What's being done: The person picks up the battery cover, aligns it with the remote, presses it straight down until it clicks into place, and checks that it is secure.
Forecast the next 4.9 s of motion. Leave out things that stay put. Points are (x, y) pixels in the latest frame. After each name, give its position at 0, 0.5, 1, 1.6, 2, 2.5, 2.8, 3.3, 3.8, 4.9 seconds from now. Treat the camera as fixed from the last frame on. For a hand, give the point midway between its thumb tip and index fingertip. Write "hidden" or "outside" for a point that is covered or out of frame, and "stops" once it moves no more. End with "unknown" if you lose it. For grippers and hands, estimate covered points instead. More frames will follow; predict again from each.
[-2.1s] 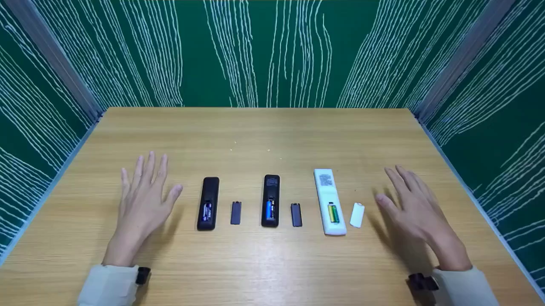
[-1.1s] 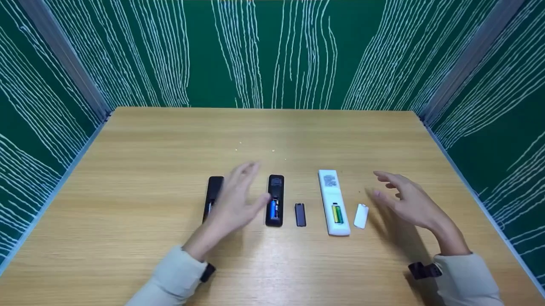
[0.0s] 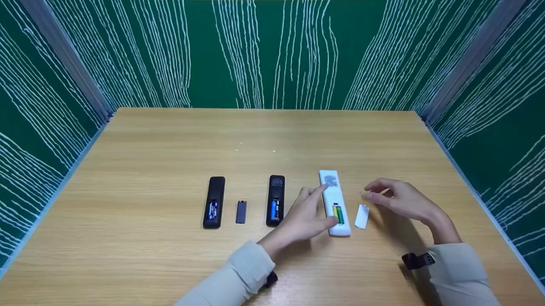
white battery cover: (362, 216) (362, 216) (361, 217) (361, 217) (361, 217) (361, 217) (362, 217) (362, 215) (358, 208) (347, 202)
left hand: (343, 199) (347, 203) (345, 207) (342, 212) stops
right hand: (375, 192) (372, 197) (371, 202) (372, 204) (372, 204) (372, 206) (373, 206) (373, 205) (370, 198) (360, 189)

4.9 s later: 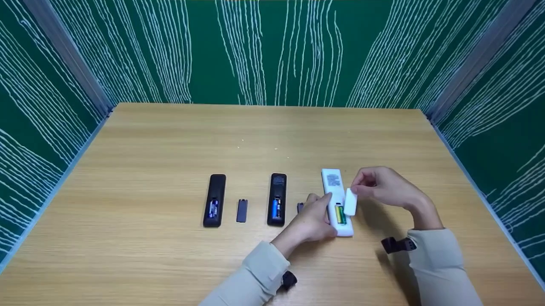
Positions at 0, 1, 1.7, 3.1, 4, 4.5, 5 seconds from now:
white battery cover: (350, 202) (342, 209) stops
right hand: (363, 189) (354, 195) stops

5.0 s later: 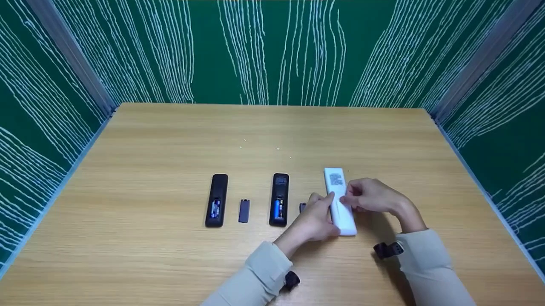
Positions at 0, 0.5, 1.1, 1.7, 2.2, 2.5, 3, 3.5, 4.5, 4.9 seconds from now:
left hand: (346, 210) (345, 210) (345, 210) (345, 210) (345, 210) (345, 210) (345, 210) (345, 210) (318, 189) (300, 189)
right hand: (356, 200) (357, 201) (357, 202) (357, 202) (357, 202) (357, 202) (357, 202) (356, 202) (346, 187) (330, 187)

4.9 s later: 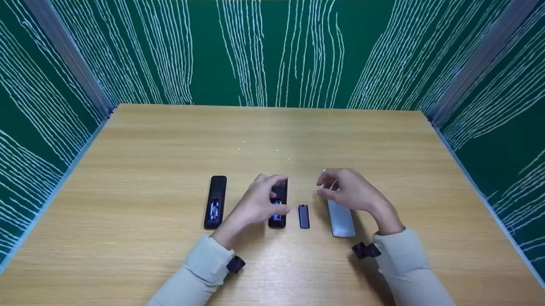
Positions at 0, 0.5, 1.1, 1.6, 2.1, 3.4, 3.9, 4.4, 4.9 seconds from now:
black battery cover: (304, 217) (304, 217) (304, 217) (304, 217) (302, 216) (300, 212) (295, 206) (290, 198) (278, 202)
left hand: (299, 191) (292, 194) (291, 200) (288, 203) stops
right hand: (329, 188) (315, 185) (314, 185) (311, 189) (310, 199) (311, 203) (307, 195) (304, 189) (294, 190)

